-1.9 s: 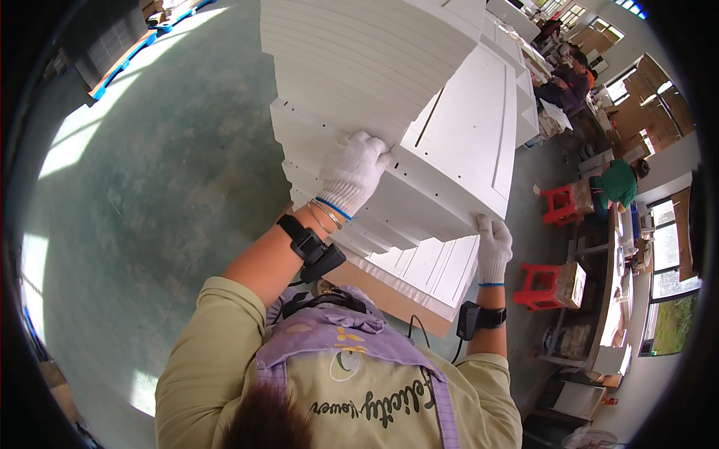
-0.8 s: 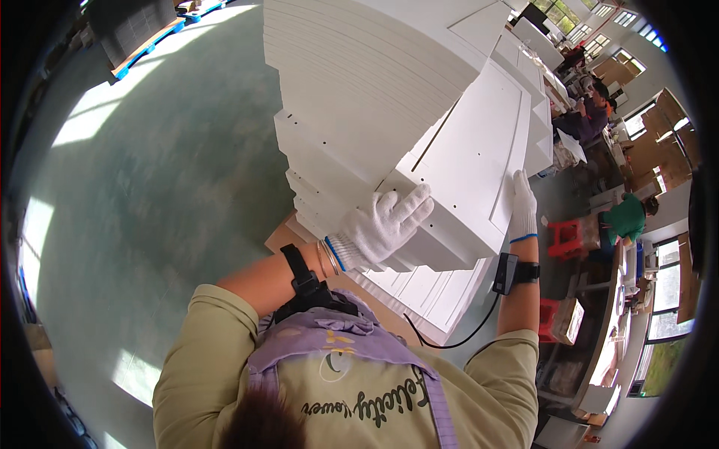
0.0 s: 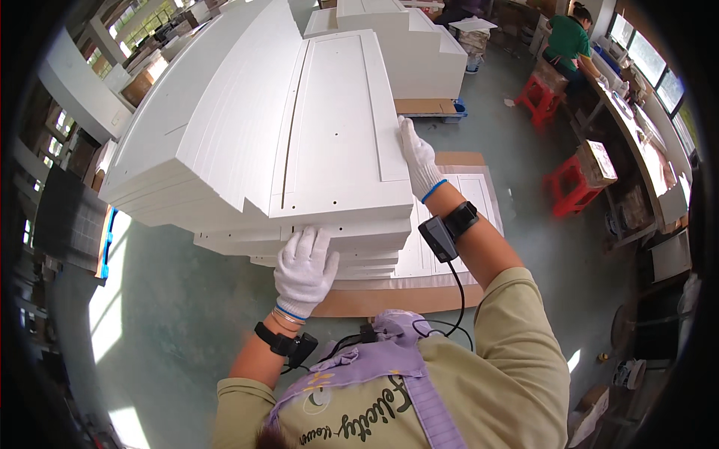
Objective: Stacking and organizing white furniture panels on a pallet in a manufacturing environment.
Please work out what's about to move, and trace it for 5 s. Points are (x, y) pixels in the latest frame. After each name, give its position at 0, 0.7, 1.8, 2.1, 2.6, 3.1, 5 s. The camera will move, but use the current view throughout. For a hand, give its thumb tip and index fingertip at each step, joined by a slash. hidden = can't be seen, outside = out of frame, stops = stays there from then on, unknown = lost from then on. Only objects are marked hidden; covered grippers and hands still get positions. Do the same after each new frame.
stack of white furniture panels: (337, 123) (326, 126) (343, 121) (350, 120) (356, 115) (361, 110) (348, 112)
left hand: (333, 256)/(328, 232) (313, 263)/(315, 245) (322, 253)/(323, 233) (329, 253)/(327, 234) (311, 225)/(307, 219) (310, 216)/(310, 219) (308, 250)/(296, 226)
right hand: (406, 119)/(396, 127) (376, 62)/(377, 70) (402, 109)/(389, 123) (418, 145)/(399, 153) (423, 197)/(420, 171) (423, 191)/(431, 165) (421, 280)/(426, 264)

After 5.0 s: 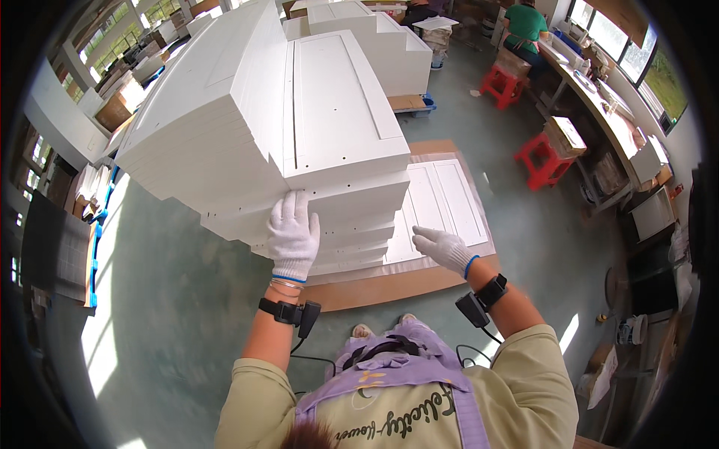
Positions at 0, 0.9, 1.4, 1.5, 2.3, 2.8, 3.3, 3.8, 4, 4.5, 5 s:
stack of white furniture panels: (335, 99) (307, 79) (307, 79) (307, 79) (307, 79) (307, 79) (307, 79) hidden hidden hidden hidden
left hand: (312, 218)/(302, 193) (464, 275)/(452, 277) (513, 214)/(504, 219) (515, 208)/(506, 213) (510, 187)/(501, 195) (475, 122)/(472, 129) (458, 94)/(459, 98) (437, 66)/(437, 68) (437, 54)/(438, 56) (443, 34)/(443, 36) (451, 22)/(450, 25)
right hand: (419, 238)/(420, 227) (574, 328)/(568, 331) (609, 317)/(608, 321) (614, 305)/(612, 309) (594, 194)/(593, 198) (582, 166)/(581, 170) (547, 106)/(547, 107) (526, 83)/(526, 84) (526, 85)/(526, 85) (507, 61)/(506, 63) (492, 29)/(491, 32)

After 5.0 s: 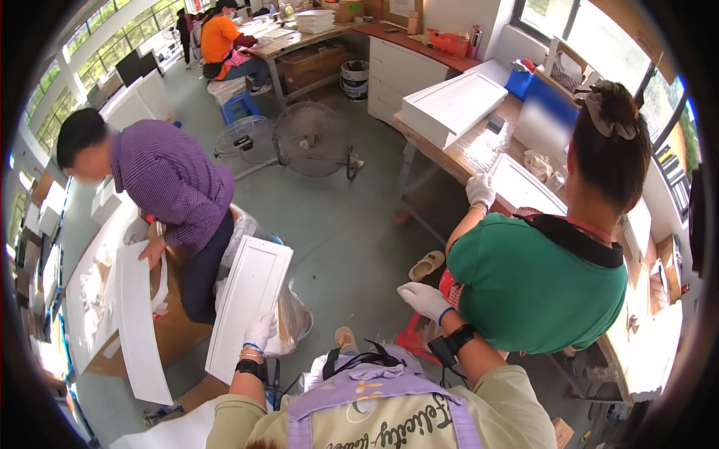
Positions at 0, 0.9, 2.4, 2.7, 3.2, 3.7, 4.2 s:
bundle of white furniture panels: (456, 102) (456, 102) (461, 96) (460, 98) (452, 94) (447, 91) (448, 90)
left hand: (272, 313)/(276, 315) (387, 128)/(383, 127) (408, 104)/(411, 120) (408, 103)/(410, 119) (417, 94)/(420, 111) (414, 91)/(419, 108) (411, 89)/(420, 105)
right hand: (405, 293)/(405, 293) (430, 245)/(426, 250) (458, 131)/(449, 149) (458, 134)/(442, 151) (441, 131)/(431, 144) (438, 128)/(427, 147) (437, 133)/(425, 149)

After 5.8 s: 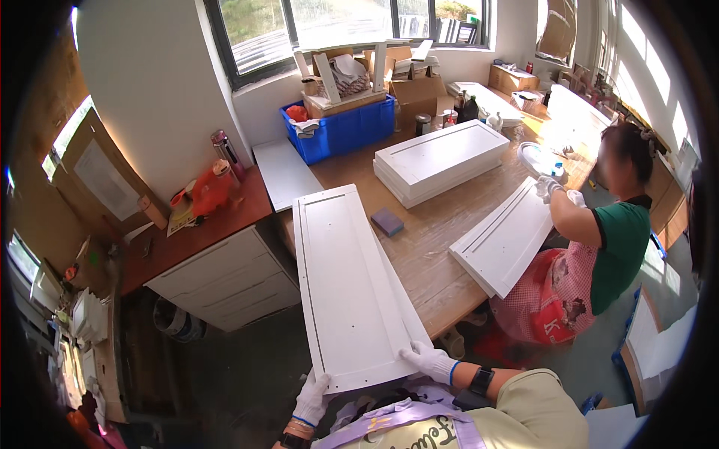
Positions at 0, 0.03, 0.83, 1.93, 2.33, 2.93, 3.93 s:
bundle of white furniture panels: (348, 286) (346, 287) (321, 322) (315, 339) (324, 325) (369, 322) (356, 322)
left hand: (325, 375)/(325, 362) (326, 376)/(325, 363) (268, 402)/(283, 391) (249, 428)/(255, 420) (236, 420)/(226, 412) (225, 394)/(211, 381) (236, 387)/(226, 380)
right hand: (400, 352)/(411, 348) (400, 351)/(410, 349) (321, 420)/(331, 428) (351, 242)/(368, 249) (397, 206)/(385, 222) (498, 223)/(462, 226) (462, 271)/(459, 266)

